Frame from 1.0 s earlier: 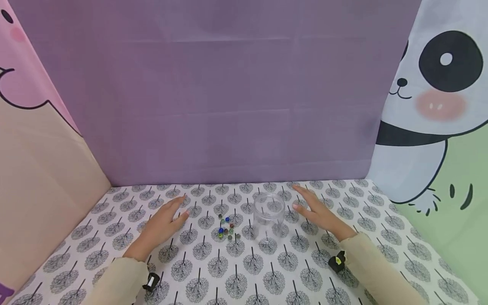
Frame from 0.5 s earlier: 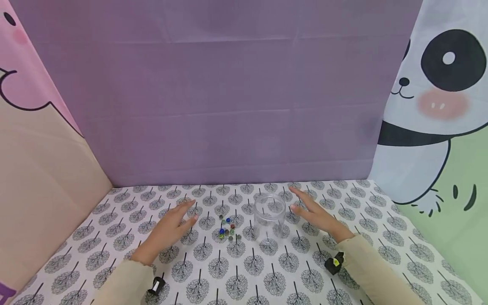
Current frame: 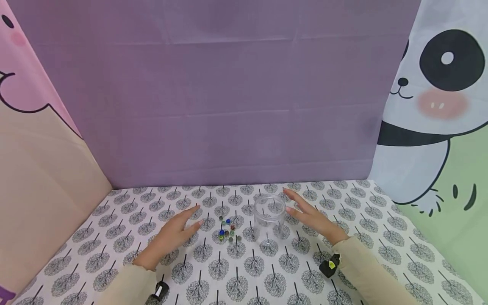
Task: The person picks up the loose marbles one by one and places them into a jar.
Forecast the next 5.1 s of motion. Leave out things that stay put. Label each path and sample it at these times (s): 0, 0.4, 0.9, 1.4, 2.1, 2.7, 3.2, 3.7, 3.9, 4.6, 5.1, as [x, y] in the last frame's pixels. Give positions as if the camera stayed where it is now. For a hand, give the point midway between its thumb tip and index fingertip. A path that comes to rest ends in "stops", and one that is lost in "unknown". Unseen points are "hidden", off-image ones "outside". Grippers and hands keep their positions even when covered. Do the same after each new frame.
left hand: [196, 211] [201, 215] [206, 216] [212, 221] [213, 231] [214, 232] [214, 233] [214, 235] stops
right hand: [278, 196] [275, 197] [270, 198] [265, 204] [261, 207] stops

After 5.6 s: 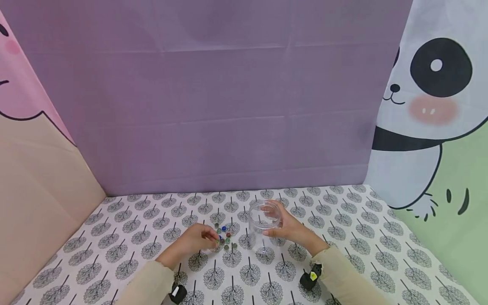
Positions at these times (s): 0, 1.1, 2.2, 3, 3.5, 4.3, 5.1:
yellow-green glass marble: [217, 241] [216, 232] [223, 225] [227, 220] [229, 218] [234, 217] [239, 214]
left hand: [213, 240] [211, 229] [219, 223] [223, 217] [224, 217] [229, 216] [233, 213]

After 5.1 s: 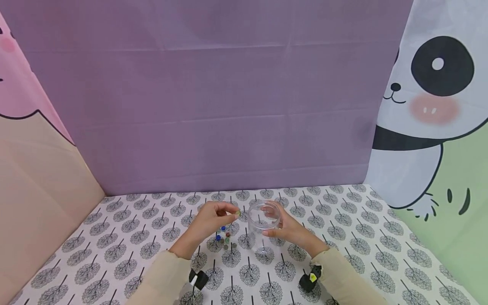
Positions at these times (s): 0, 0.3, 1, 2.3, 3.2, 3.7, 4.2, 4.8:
yellow-green glass marble: [238, 213] [240, 212] [245, 210] [251, 211] hidden hidden hidden hidden
left hand: [232, 213] [234, 212] [238, 210] [245, 210] [245, 211] [245, 210] [239, 212] [232, 215]

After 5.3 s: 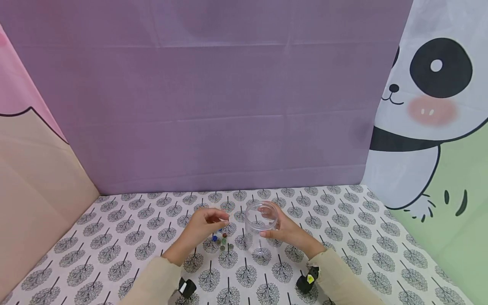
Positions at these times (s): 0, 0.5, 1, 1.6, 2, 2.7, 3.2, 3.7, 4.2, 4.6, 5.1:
left hand: [223, 220] [217, 224] [214, 226] [210, 230] [210, 233] stops

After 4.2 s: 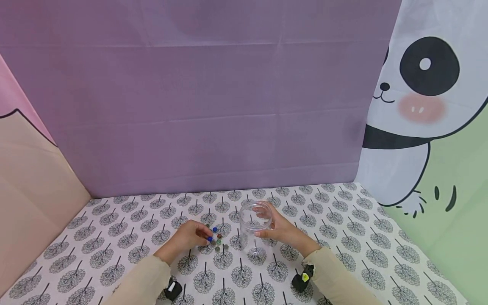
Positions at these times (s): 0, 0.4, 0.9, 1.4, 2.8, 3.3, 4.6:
blue marble: [210, 239] [210, 239] [210, 236] [213, 235] [217, 228] [220, 226] [225, 220]
left hand: [204, 239] [204, 238] [205, 235] [208, 234] [211, 227] [214, 225] [219, 220]

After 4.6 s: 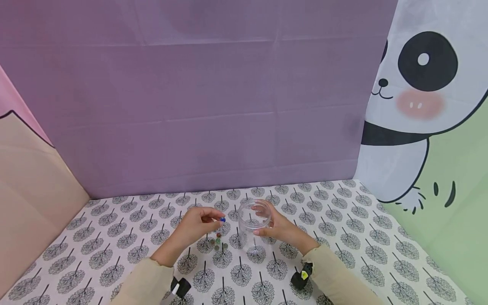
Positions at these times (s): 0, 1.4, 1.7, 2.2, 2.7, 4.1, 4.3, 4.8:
blue marble: [223, 219] [231, 214] [234, 214] [237, 213] [241, 213] [242, 214] hidden hidden
left hand: [218, 219] [226, 214] [228, 214] [231, 214] [236, 212] stops

